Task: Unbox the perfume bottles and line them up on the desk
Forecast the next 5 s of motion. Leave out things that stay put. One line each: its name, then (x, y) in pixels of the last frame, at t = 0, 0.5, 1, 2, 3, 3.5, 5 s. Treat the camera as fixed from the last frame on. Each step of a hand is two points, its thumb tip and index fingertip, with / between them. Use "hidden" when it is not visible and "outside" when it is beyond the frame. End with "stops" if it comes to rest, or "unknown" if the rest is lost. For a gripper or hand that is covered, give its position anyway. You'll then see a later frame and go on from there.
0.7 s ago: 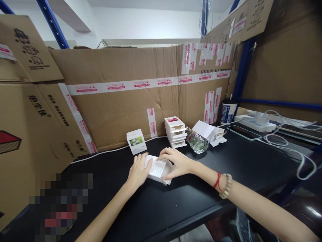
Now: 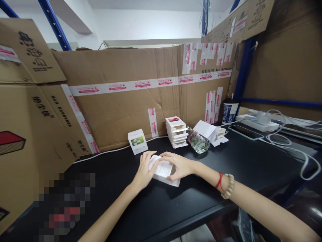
white perfume box with white flower picture: (164, 169) (167, 161) (168, 162) (169, 161) (169, 161) (171, 159) (171, 167)
left hand: (157, 160)/(157, 153) (161, 169)/(160, 156) (161, 173)/(161, 157) (159, 169)/(159, 155) (161, 170)/(158, 155) (160, 164)/(159, 155) (153, 158)/(149, 171)
right hand: (168, 180)/(157, 162) (176, 165)/(165, 158) (179, 163)/(168, 158) (181, 161)/(169, 156) (183, 161)/(169, 157) (185, 160)/(171, 156) (174, 156)/(169, 157)

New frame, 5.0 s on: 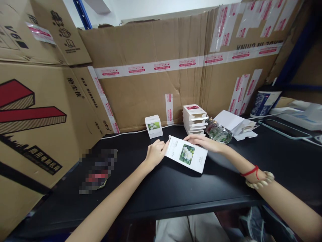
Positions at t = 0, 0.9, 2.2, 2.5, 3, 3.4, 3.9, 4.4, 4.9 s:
white perfume box with white flower picture: (186, 154) (184, 147) (186, 141) (186, 142) (204, 111) (201, 109) (198, 110) (196, 111) (201, 110)
left hand: (169, 142)/(164, 154) (168, 138)/(161, 151) (168, 140)/(168, 136) (167, 137)/(168, 141) (161, 138)/(165, 140) (161, 139)/(165, 140) (159, 138)/(165, 141) stops
right hand: (190, 144)/(184, 143) (188, 141)/(184, 141) (192, 129)/(189, 132) (193, 129)/(191, 132) (218, 110)/(213, 109) (213, 114)/(216, 106) (209, 116)/(210, 110) (210, 116)/(209, 110) (213, 113)/(217, 106)

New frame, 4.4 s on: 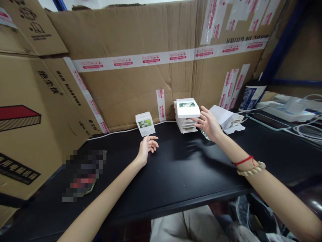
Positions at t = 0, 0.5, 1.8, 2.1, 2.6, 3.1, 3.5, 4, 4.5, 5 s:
white perfume box with white flower picture: (187, 107) (193, 105) (188, 105) (188, 105) (192, 102) (190, 103) (189, 103) stops
right hand: (201, 111)/(201, 105) (204, 108)/(208, 101) (195, 121)/(189, 119) (194, 122)/(188, 114) (188, 127)/(189, 109) (188, 128)/(183, 115) (191, 125)/(187, 114) (194, 122)/(189, 114) (191, 123)/(188, 112) (189, 125)/(186, 110)

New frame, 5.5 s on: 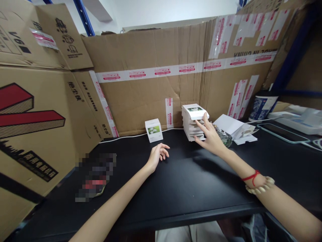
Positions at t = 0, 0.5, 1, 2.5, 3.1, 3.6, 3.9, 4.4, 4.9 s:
white perfume box with green picture: (154, 130) (154, 130) (155, 131) (159, 133) (162, 132) (180, 146) (180, 147) (180, 148) (180, 151)
left hand: (164, 143)/(169, 148) (150, 139)/(151, 136) (152, 141)/(148, 133) (156, 140)/(150, 133) (165, 131)/(161, 128) (180, 151)/(183, 143) (182, 152)/(181, 144) (179, 153)/(180, 143) (175, 153)/(182, 143)
right hand: (196, 135)/(194, 119) (200, 134)/(195, 134) (196, 137)/(191, 139) (184, 159)/(177, 162) (182, 154)/(176, 150) (184, 141)/(180, 140) (183, 142)/(181, 141) (189, 143)/(187, 142) (187, 147)/(190, 147)

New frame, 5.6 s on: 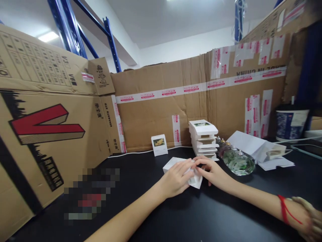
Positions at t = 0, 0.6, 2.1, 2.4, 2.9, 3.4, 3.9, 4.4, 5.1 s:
left hand: (189, 181)/(194, 177) (190, 183)/(193, 176) (190, 180)/(198, 166) (192, 180)/(198, 168) (188, 181)/(194, 169) (189, 179)/(194, 168) (188, 180)/(194, 167) (187, 178)/(193, 167) (182, 176)/(191, 166)
right hand: (194, 169)/(192, 171) (199, 169)/(195, 170) (193, 178)/(191, 178) (195, 178)/(194, 178) (197, 180)/(196, 181) (200, 179)/(198, 180) stops

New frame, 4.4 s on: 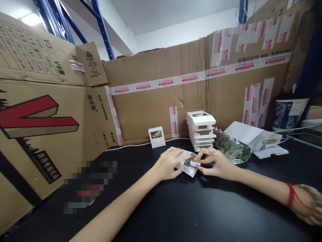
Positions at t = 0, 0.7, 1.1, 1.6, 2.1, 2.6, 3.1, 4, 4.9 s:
white perfume box with green picture: (181, 161) (180, 161) (177, 159) (167, 155) (165, 154) (165, 155) (165, 154) (159, 153) (162, 153)
green glass perfume bottle with silver cap: (189, 163) (188, 162) (187, 160) (188, 158) (205, 160) (205, 160) (207, 159) (206, 158) (204, 157)
left hand: (184, 168)/(190, 157) (179, 166)/(188, 156) (176, 164)/(185, 155) (166, 159)/(174, 149) (169, 161)/(176, 151) (168, 161)/(177, 151) (168, 160)/(176, 151) (171, 157)/(171, 148) (172, 159)/(174, 149)
right hand: (198, 168)/(195, 170) (198, 168)/(196, 170) (200, 168)/(197, 170) (201, 159)/(200, 162) (206, 145)/(201, 147) (201, 149)/(202, 148) (201, 149)/(200, 143) (200, 149)/(205, 147) (203, 146)/(198, 141)

